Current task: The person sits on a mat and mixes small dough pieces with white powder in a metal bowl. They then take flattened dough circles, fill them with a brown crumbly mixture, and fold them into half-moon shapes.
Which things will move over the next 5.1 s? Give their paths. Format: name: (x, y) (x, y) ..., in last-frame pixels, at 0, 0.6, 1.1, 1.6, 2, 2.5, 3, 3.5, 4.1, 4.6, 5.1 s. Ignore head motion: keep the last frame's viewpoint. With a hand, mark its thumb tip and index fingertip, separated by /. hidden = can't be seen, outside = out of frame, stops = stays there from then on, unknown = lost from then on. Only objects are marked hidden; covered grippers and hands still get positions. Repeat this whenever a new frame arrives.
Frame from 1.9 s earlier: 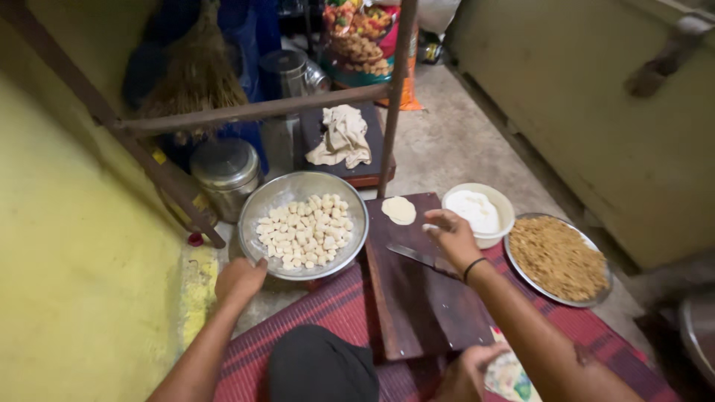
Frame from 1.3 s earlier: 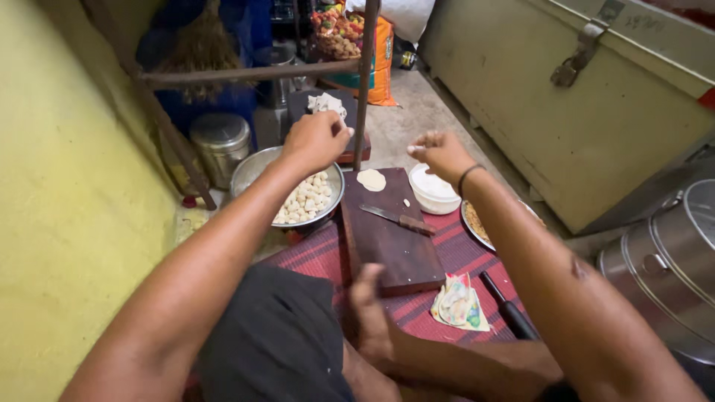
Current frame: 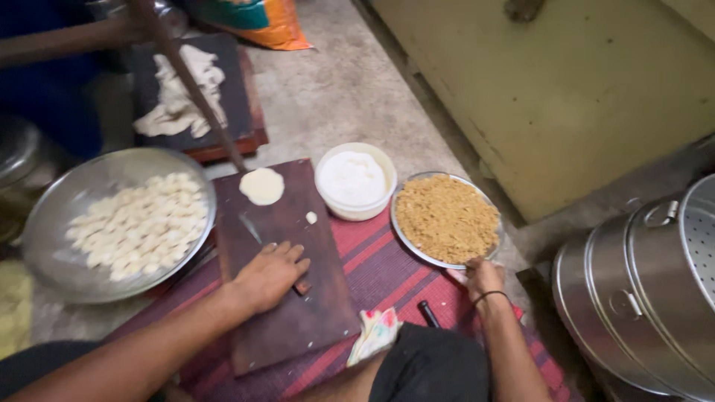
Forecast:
metal plate of brown crumbly filling: (446, 220) (481, 254) (363, 264) (350, 273) stops
knife with wooden handle: (276, 257) (247, 291) (245, 298) stops
flattened dough circle: (261, 186) (261, 186) (261, 186) (302, 164) (307, 167) (327, 210) (349, 230) (401, 233) (361, 248) (344, 249) (353, 246)
flattened dough circle: hidden hidden hidden hidden hidden hidden hidden (331, 211) (339, 195) stops
left hand: (304, 288)/(303, 267) (287, 308)/(288, 295) (305, 254)/(303, 239) (318, 244)/(312, 224) (313, 230)/(314, 217) (324, 221)/(333, 224) (332, 238)/(339, 236) (319, 199)/(325, 196) (346, 258)/(353, 257) (340, 254)/(346, 239) (351, 266)/(351, 264)
right hand: (471, 261)/(474, 254) (521, 293)/(515, 280) (415, 290)/(419, 277) (351, 188)/(346, 180) (335, 186)/(339, 181) (346, 223)/(347, 214) (363, 241)/(359, 237) (417, 241)/(411, 236) (374, 253)/(370, 247) (368, 256)/(361, 258) (365, 254)/(357, 256)

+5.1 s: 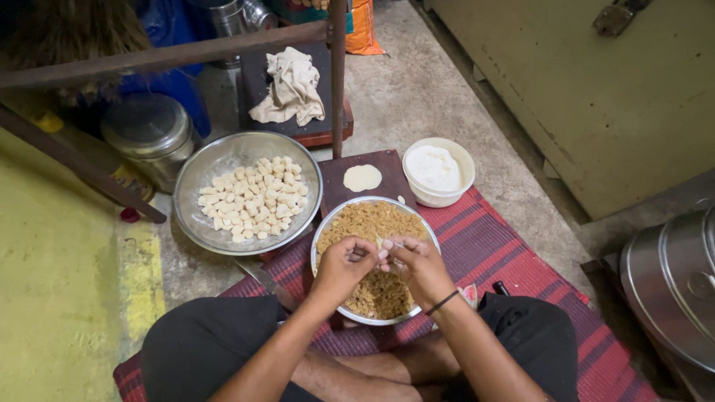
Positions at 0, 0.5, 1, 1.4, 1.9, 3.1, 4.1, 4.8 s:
flattened dough circle: (382, 250) (381, 250) (375, 251) (372, 249) (370, 249) (338, 223) (352, 233) (355, 245)
flattened dough circle: hidden hidden hidden hidden hidden (387, 223) (384, 178) (384, 178)
left hand: (377, 256)/(377, 254) (371, 250)/(375, 251) (365, 248)/(370, 252) (361, 248)/(369, 251) (361, 249)/(366, 253) (308, 219)/(319, 216) (334, 219)/(357, 221) (350, 248)/(357, 233)
right hand: (392, 244)/(383, 246) (386, 244)/(381, 245) (384, 253)/(376, 244) (383, 257)/(375, 246) (378, 254)/(372, 247) (417, 221)/(412, 209) (380, 244)/(372, 233) (405, 259)/(402, 244)

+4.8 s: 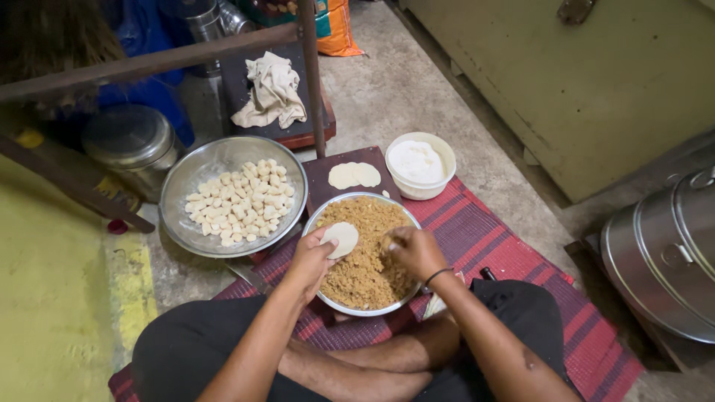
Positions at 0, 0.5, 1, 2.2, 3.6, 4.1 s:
flattened dough circle: (340, 239) (363, 230) (352, 228) (356, 237) (356, 240) (357, 245)
left hand: (336, 242)/(342, 228) (357, 238)/(372, 214) (352, 223)/(359, 218) (351, 229)/(364, 222) (360, 235)/(364, 230) (359, 238)/(365, 233)
right hand: (390, 249)/(386, 235) (379, 235)/(367, 216) (393, 225)/(387, 215) (369, 240)/(367, 233) (380, 239)/(374, 235) (379, 242)/(376, 238)

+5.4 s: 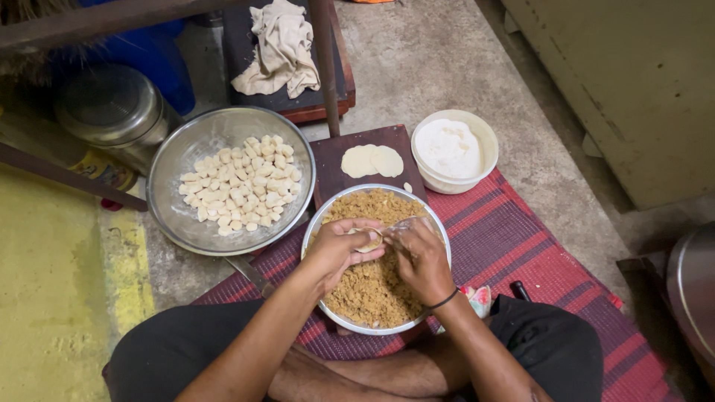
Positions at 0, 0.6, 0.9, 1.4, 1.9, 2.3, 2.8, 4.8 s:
flattened dough circle: (370, 240) (373, 243) (372, 245) (377, 244) (375, 244) (375, 246) (372, 246) (402, 233)
left hand: (371, 234)/(380, 227) (373, 240)/(385, 231) (374, 243)/(386, 234) (370, 240)/(388, 234) (370, 238)/(386, 232) (374, 246)/(385, 224) (368, 251)/(364, 220) unknown
right hand: (396, 243)/(389, 232) (396, 245)/(392, 238) (399, 248)/(394, 242) (398, 247)/(394, 243) (389, 248)/(386, 242) (392, 250)/(389, 248) (390, 255)/(383, 244) (414, 228)/(414, 227)

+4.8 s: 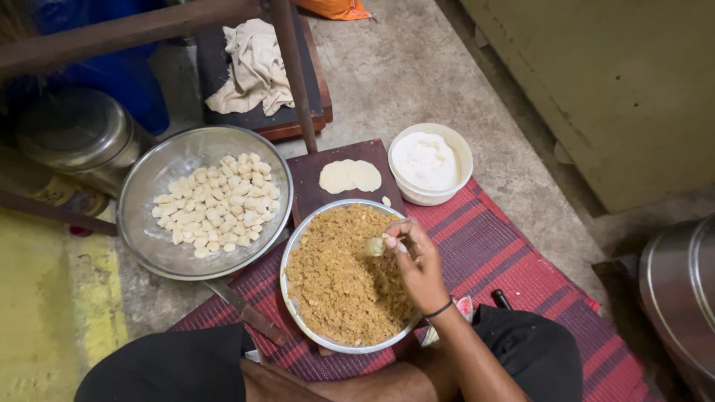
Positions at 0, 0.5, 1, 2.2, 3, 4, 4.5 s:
flattened dough circle: (378, 246) (376, 243) (376, 246) (357, 260) (353, 225) (302, 180) (302, 180)
right hand: (389, 240)/(389, 239) (389, 238)/(388, 235) (389, 238)/(389, 235) (380, 244)/(373, 240) (361, 240)/(358, 226) (343, 169)/(346, 163) (351, 178)/(354, 169)

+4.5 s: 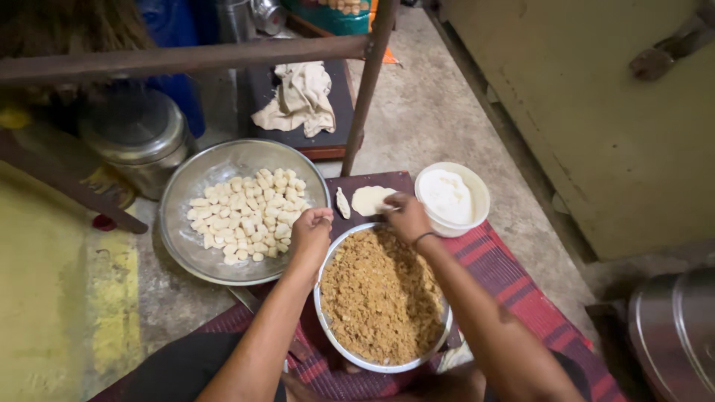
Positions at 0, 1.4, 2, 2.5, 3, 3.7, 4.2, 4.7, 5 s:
flattened dough circle: (389, 200) (389, 200) (389, 200) (387, 202) (353, 242) (372, 267) stops
left hand: (330, 217)/(332, 213) (332, 230)/(335, 223) (346, 227)/(350, 231) (349, 227)/(354, 231) (354, 230)/(364, 229) (363, 265)/(375, 256) (370, 271)/(385, 256) (372, 255)/(377, 252) (381, 272)/(383, 256)
right hand: (384, 208)/(387, 200) (631, 301)/(632, 292) (397, 204)/(404, 196) (396, 198)/(401, 198) (391, 264)/(397, 252) (399, 262)/(395, 250) (396, 274)/(388, 262) (414, 271)/(407, 262) (402, 277)/(398, 268)

